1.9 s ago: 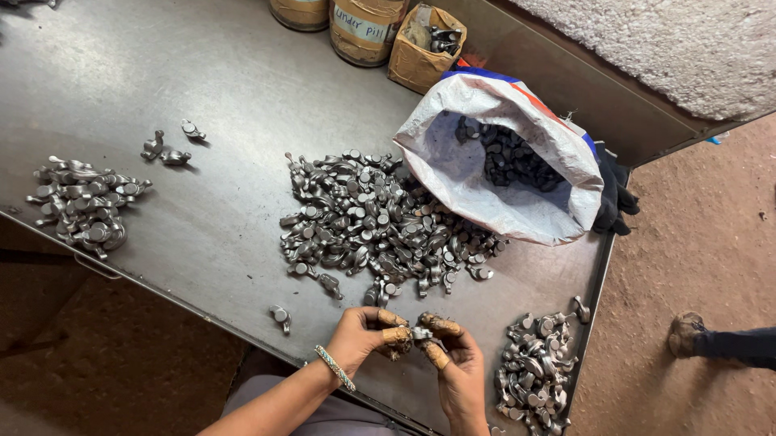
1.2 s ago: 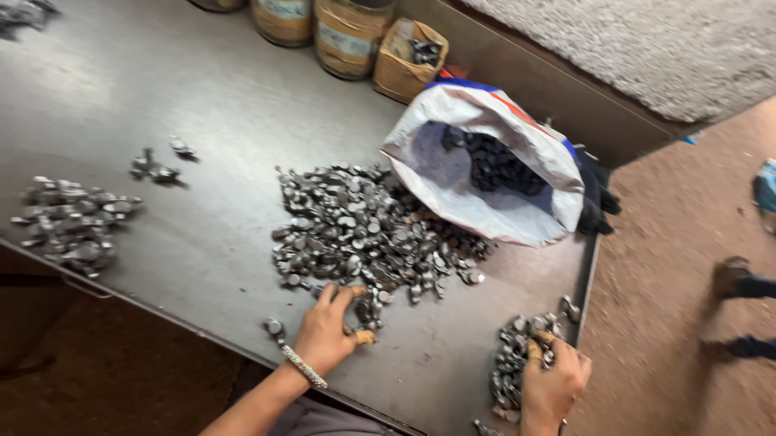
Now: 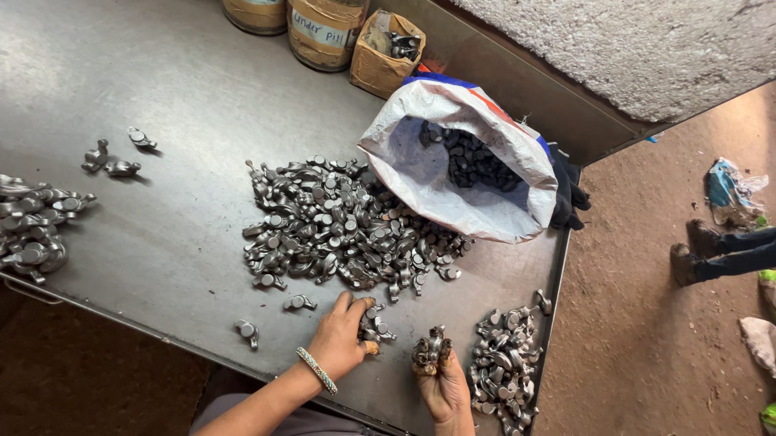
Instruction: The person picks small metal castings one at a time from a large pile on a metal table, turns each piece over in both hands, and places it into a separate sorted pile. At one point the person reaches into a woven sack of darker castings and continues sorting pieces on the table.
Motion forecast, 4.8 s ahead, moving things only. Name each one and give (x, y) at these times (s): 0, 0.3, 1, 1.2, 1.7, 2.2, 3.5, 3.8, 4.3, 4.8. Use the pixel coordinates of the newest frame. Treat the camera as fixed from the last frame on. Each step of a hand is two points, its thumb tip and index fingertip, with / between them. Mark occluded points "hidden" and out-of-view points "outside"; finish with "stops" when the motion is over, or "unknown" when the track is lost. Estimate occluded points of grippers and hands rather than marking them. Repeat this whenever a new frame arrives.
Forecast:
handful of metal castings: (430, 350) (432, 349) (529, 331) hidden hidden hidden hidden hidden hidden hidden
handful of metal castings: (376, 326) (375, 326) (372, 328) (371, 328) (419, 342) (405, 353) (523, 342) (529, 332) hidden hidden
left hand: (374, 347)/(370, 303) (376, 348)/(371, 303) (370, 354)/(363, 311) (363, 352)/(358, 310) (375, 350)/(369, 310) (391, 344)/(395, 328) (381, 345)/(379, 320) (367, 324)/(364, 305) (370, 328)/(367, 309) (368, 328)/(370, 322)
right hand: (442, 338)/(436, 329) (443, 341)/(434, 331) (519, 327)/(535, 324) (400, 344)/(401, 321) (428, 342)/(427, 327) (419, 346)/(407, 337) (506, 332)/(518, 336) (517, 321)/(531, 321) (386, 336)/(405, 318) (390, 353)/(413, 330)

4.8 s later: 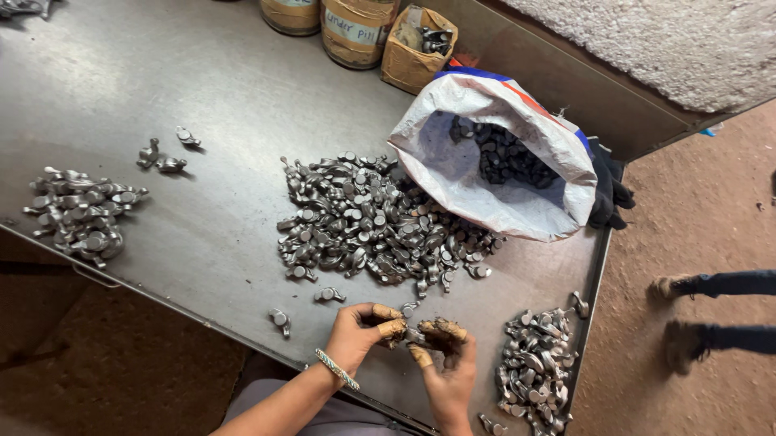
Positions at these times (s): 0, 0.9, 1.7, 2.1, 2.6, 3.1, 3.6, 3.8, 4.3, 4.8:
left hand: (395, 324)/(397, 317) (397, 332)/(396, 327) (415, 358)/(405, 336) (395, 326)/(397, 329) (391, 324)/(395, 325) (392, 327)/(392, 330) (396, 332)/(394, 329) (397, 334)/(396, 332) (394, 330)/(396, 328) (356, 320)/(350, 318)
right hand: (417, 350)/(441, 327) (430, 341)/(438, 323) (425, 342)/(434, 323) (421, 359)/(431, 336) (423, 357)/(437, 333) (428, 351)/(439, 332) (431, 345)/(438, 334) (434, 343)/(436, 332) (433, 343)/(430, 339) (412, 327)/(396, 305)

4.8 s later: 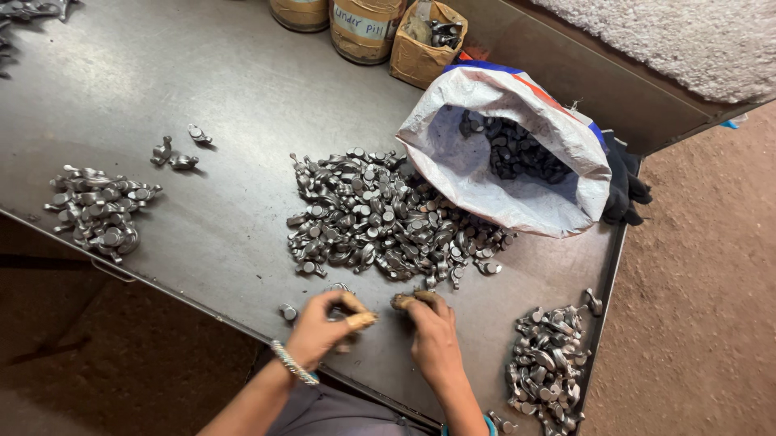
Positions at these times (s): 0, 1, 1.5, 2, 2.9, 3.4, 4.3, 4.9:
small metal casting: (406, 303) (442, 340) (430, 340) (431, 343) (431, 352) (559, 355) hidden hidden
small metal casting: hidden hidden (413, 306) (413, 306) (413, 306) (413, 306) (413, 306) (427, 329)
left hand: (368, 317)/(362, 315) (421, 347)/(418, 310) (415, 330)/(416, 331) (414, 335)/(418, 346) (418, 334)/(420, 357) (411, 326)/(404, 313) (410, 323)/(410, 309) (420, 342)/(415, 320)
right hand: (424, 325)/(408, 302) (451, 357)/(463, 338) (439, 354)/(446, 333) (451, 343)/(444, 332) (454, 347)/(450, 341) (538, 333)/(551, 345) (430, 349)/(451, 327) (472, 342)/(480, 331)

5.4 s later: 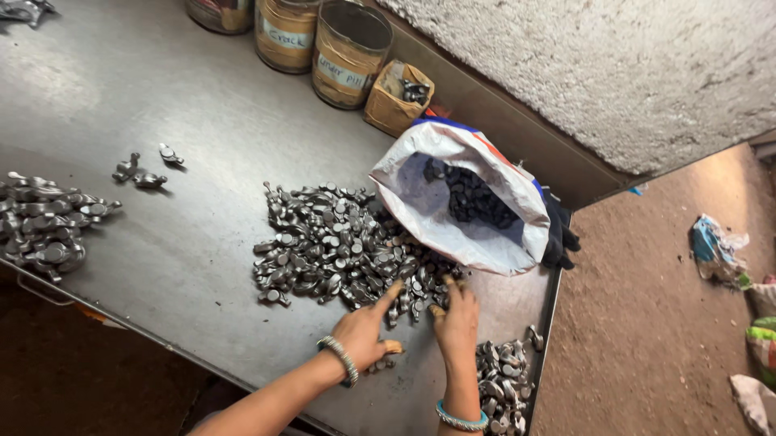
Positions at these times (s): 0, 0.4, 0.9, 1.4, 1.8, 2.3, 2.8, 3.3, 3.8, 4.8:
handful of metal castings: (424, 297) (412, 333) (412, 379) (405, 395) (394, 390) (503, 390) hidden hidden hidden hidden
handful of metal castings: hidden hidden hidden hidden hidden (398, 353) (398, 352) (408, 367) (401, 376) (422, 381)
left hand: (396, 349)/(394, 281) (392, 368)/(401, 306) (362, 397)/(359, 333) (391, 377)/(398, 354) (384, 375)/(386, 365) (373, 382)/(365, 336) (368, 384)/(362, 329) (377, 378)/(372, 333) (386, 389)/(378, 374) (381, 377)/(370, 367)
right hand: (435, 307)/(447, 276) (412, 353)/(420, 325) (401, 388)/(420, 371) (417, 393)/(416, 377) (405, 383)/(395, 375) (484, 380)/(499, 372) (400, 381)/(411, 343) (419, 376)/(427, 351) (411, 388)/(418, 356) (421, 383)/(426, 367)

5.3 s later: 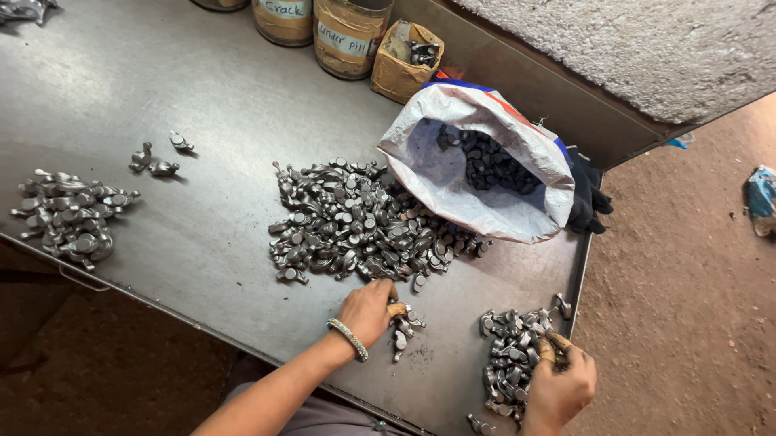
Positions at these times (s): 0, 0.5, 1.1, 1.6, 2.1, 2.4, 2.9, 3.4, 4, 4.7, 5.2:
small metal casting: (390, 303) (393, 330) (487, 330) hidden hidden hidden hidden hidden hidden hidden hidden
small metal casting: hidden hidden hidden (384, 316) (416, 336) (416, 338) (540, 331) hidden hidden hidden hidden
small metal casting: hidden hidden hidden hidden (411, 313) (411, 313) (411, 313) (415, 312) (429, 338) (421, 340) (513, 332)
left hand: (396, 303)/(391, 293) (385, 315)/(382, 317) (406, 328)/(392, 313) (398, 312)/(386, 312) (404, 328)/(394, 335) (408, 330)/(406, 343) (407, 325)/(396, 308) (399, 355)/(385, 329) (420, 355)/(404, 339) (407, 344)/(402, 337) (399, 328)/(387, 296)
right hand: (545, 341)/(561, 338) (399, 343)/(412, 322) (492, 345)/(501, 328) (489, 342)/(503, 331) (428, 345)/(438, 330) (434, 341)/(426, 330) (530, 333)/(542, 326) (407, 323)/(416, 302) (444, 346)/(451, 319) (429, 354)/(438, 328) (503, 331)/(505, 320)

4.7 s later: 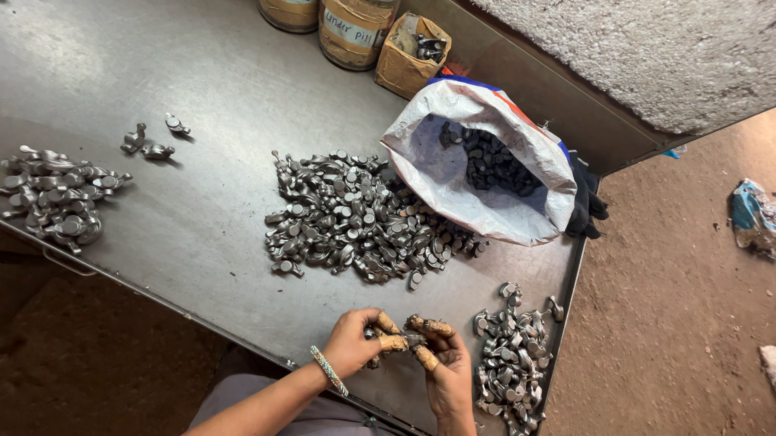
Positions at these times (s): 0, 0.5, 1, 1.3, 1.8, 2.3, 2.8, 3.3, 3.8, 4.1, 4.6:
small metal casting: (412, 338) (504, 333) hidden hidden hidden hidden hidden hidden hidden hidden hidden
handful of metal castings: hidden hidden (413, 282) (415, 307) (439, 344) (430, 346) (423, 347) (406, 335) (396, 330) (400, 332) (537, 344)
small metal casting: hidden hidden hidden (365, 266) (346, 293) stops
left hand: (399, 341)/(393, 334) (391, 325)/(380, 293) (373, 293)/(374, 251) (372, 305)/(370, 273) (391, 335)/(387, 310) (390, 334)/(386, 312) (392, 336)/(388, 316) (398, 328)/(398, 326) (383, 318)/(388, 318) (388, 322)/(391, 325) (357, 322)/(343, 277)
right hand: (420, 352)/(430, 326) (494, 332)/(497, 321) (402, 295)/(417, 274) (406, 316)/(417, 305) (447, 355)/(444, 329) (438, 357)/(440, 334) (435, 356)/(432, 334) (403, 354)/(428, 331) (405, 350)/(423, 329) (403, 351)/(423, 328) (525, 335)/(544, 332)

